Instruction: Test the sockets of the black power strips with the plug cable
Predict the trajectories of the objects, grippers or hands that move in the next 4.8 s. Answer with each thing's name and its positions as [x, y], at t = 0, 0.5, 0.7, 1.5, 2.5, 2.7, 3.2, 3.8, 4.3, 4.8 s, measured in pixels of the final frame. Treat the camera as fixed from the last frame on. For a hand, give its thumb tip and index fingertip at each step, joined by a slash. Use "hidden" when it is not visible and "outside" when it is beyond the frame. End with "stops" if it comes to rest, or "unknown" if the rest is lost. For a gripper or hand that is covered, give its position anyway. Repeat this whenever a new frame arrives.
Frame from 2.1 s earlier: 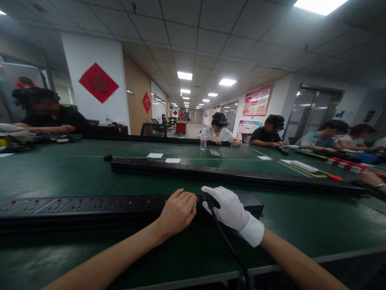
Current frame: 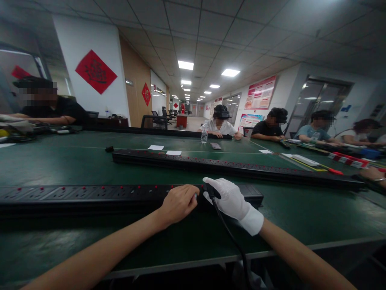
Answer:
black plug with cable: [210, 192] [210, 190] [210, 191] [211, 190] [220, 167] [200, 179] [190, 188] [192, 192] stops
left hand: [194, 195]/[198, 194] [195, 196]/[201, 194] [194, 196]/[200, 195] [195, 195]/[199, 195] [197, 196]/[192, 175] [194, 200]/[188, 177] [189, 200]/[184, 180] [189, 200]/[186, 181] [189, 200]/[186, 181] [189, 200]/[184, 173]
right hand: [209, 193]/[205, 179] [209, 193]/[206, 179] [209, 193]/[205, 179] [209, 193]/[206, 179] [219, 173]/[220, 158] [205, 183]/[200, 171] [189, 185]/[193, 182] [191, 193]/[190, 179] [194, 197]/[192, 178] [185, 189]/[188, 185]

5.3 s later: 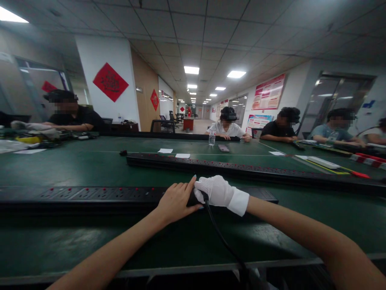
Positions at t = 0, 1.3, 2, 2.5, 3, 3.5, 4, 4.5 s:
black plug with cable: [204, 197] [231, 197] stops
long black power strip: [146, 199] [162, 201] [162, 202] [161, 202] stops
left hand: [201, 205]/[197, 177] [203, 216]/[212, 194] [203, 215]/[212, 194] [204, 216]/[212, 194] [204, 216]/[213, 195] [205, 215]/[211, 196] [204, 211]/[206, 189] [204, 208]/[204, 186]
right hand: [199, 195]/[199, 190] [223, 192]/[221, 189] [223, 193]/[220, 186] [223, 193]/[219, 185] [224, 193]/[219, 186] [224, 196]/[222, 187] [225, 198]/[219, 181] [230, 197]/[219, 184]

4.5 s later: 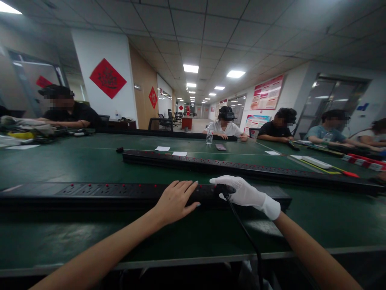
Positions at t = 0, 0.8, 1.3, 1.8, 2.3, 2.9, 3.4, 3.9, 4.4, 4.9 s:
black plug with cable: [224, 191] [224, 192] [224, 191] [224, 192] [224, 191] [224, 190] [224, 191] [223, 189] [223, 190] [222, 173]
right hand: [224, 193]/[213, 181] [222, 193]/[212, 180] [227, 195]/[212, 182] [223, 194]/[213, 180] [221, 193]/[213, 179] [220, 193]/[214, 179] [219, 193]/[212, 179] [221, 193]/[217, 181] [219, 193]/[215, 181] [225, 179]/[218, 170]

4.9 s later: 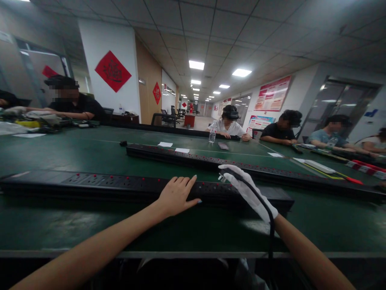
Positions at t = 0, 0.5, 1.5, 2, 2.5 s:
black plug with cable: [227, 172] [207, 183] [209, 187] [207, 190] [206, 190]
right hand: [229, 178]/[223, 169] [203, 183]/[210, 180] [207, 191]/[204, 170] [217, 194]/[205, 184] [215, 190]/[201, 182]

